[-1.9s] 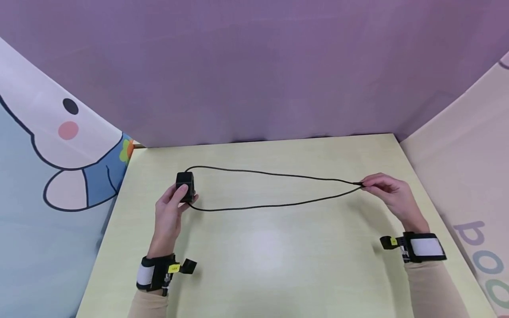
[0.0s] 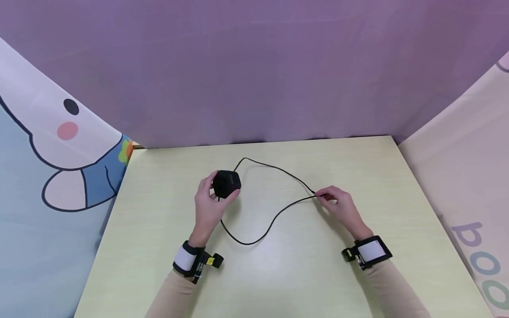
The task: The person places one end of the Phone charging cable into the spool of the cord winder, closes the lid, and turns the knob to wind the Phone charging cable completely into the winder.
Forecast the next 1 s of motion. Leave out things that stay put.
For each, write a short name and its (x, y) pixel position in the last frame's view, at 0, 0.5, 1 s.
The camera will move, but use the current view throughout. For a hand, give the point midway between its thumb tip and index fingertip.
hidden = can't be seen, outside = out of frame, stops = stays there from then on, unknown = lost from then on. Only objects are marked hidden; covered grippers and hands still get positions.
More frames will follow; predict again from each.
black cord winder: (227, 184) (240, 191) hidden
left hand: (226, 181) (241, 189) unknown

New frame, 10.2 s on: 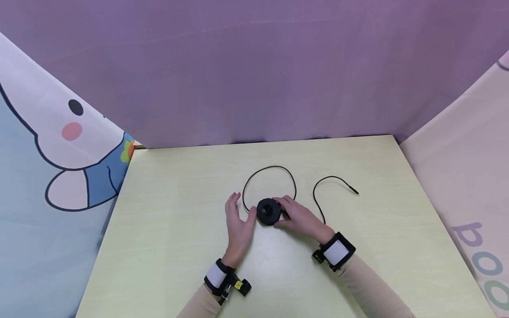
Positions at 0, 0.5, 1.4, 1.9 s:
left hand: (246, 201) (254, 202) (262, 203) unknown

